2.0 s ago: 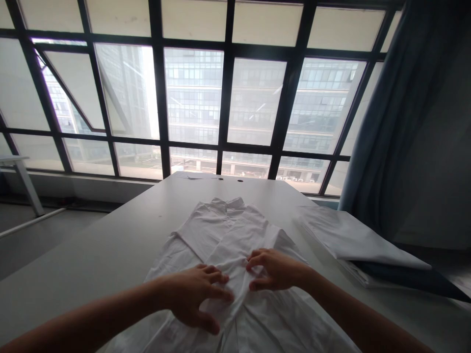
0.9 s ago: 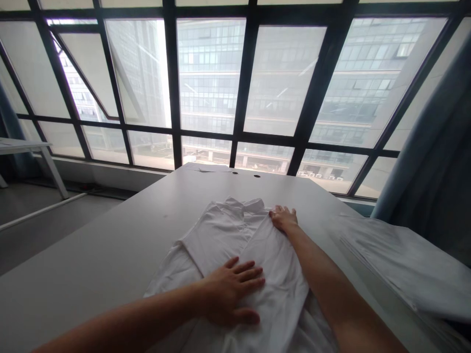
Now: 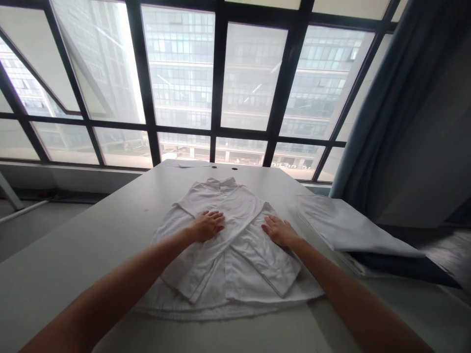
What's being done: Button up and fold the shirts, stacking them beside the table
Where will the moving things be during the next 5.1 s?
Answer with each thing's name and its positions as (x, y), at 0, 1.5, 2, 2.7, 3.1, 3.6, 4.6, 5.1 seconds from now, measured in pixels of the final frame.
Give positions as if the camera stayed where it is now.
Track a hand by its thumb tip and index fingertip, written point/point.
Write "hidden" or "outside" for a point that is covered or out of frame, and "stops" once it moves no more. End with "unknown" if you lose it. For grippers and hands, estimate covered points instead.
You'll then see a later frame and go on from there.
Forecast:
white button-up shirt: (228, 240) (238, 246) (241, 245) (225, 244) (226, 246) (229, 263) (224, 248) (227, 248)
left hand: (225, 228)/(227, 220) (209, 238)/(205, 242) (227, 252)/(219, 262) (218, 268)/(221, 248) (221, 280)/(224, 250) outside/(238, 286) (245, 211)/(242, 204) (251, 210)/(249, 203)

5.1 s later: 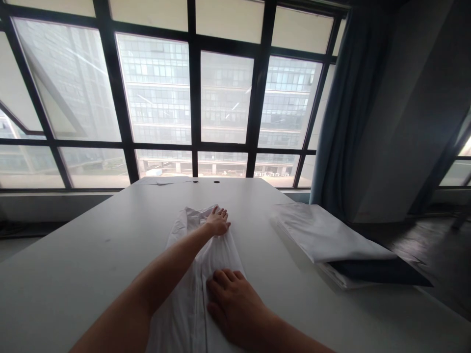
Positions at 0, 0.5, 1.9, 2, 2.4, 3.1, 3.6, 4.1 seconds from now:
white button-up shirt: (204, 275) (201, 279) (203, 291) (203, 296) (201, 295) (203, 289) (216, 294) (207, 292)
left hand: (231, 225)/(229, 217) (218, 235)/(219, 226) (183, 294)/(189, 264) (184, 348)/(198, 293) outside/(206, 339) (154, 326)/(177, 297) unknown
right hand: (209, 308)/(208, 296) (209, 304)/(206, 286) (219, 290)/(216, 270) (219, 290)/(216, 270) (228, 273)/(222, 266) (240, 295)/(232, 280) (246, 271)/(253, 283) (239, 262)/(246, 271)

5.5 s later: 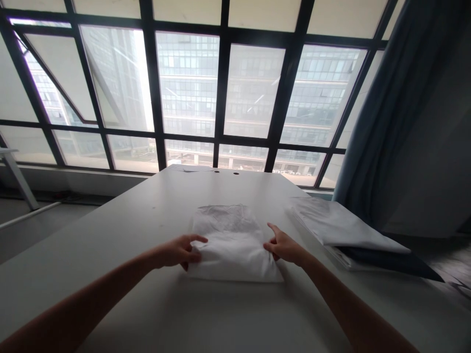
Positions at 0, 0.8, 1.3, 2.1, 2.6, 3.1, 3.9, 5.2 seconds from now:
white button-up shirt: (231, 242) (229, 238) (225, 237) (233, 259) (232, 271) (237, 270) (242, 296) (207, 243)
left hand: (206, 260)/(208, 243) (202, 251)/(203, 244) (222, 267)/(230, 248) (213, 264)/(214, 262) (215, 254)/(218, 236) (206, 243)/(208, 231) (215, 251)/(216, 233) (192, 228)/(190, 220)
right hand: (263, 244)/(268, 223) (261, 249)/(260, 226) (230, 254)/(226, 238) (233, 253)/(247, 264) (234, 250)/(232, 236) (247, 244)/(249, 230) (245, 238)/(247, 226) (250, 233)/(258, 249)

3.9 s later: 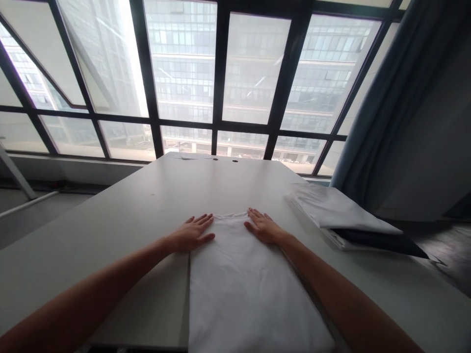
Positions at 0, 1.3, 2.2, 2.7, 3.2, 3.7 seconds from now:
white button-up shirt: (241, 275) (208, 227) (226, 229) (260, 202) (331, 197) (336, 202)
left hand: (215, 235)/(215, 219) (192, 214)/(189, 207) (192, 215)/(189, 206) (190, 217)/(187, 209) (189, 217)/(188, 209) (212, 194)/(208, 188)
right hand: (245, 223)/(246, 212) (249, 218)/(257, 233) (261, 218)/(263, 222) (284, 173)/(284, 176) (336, 178)/(340, 180) (226, 204)/(232, 196)

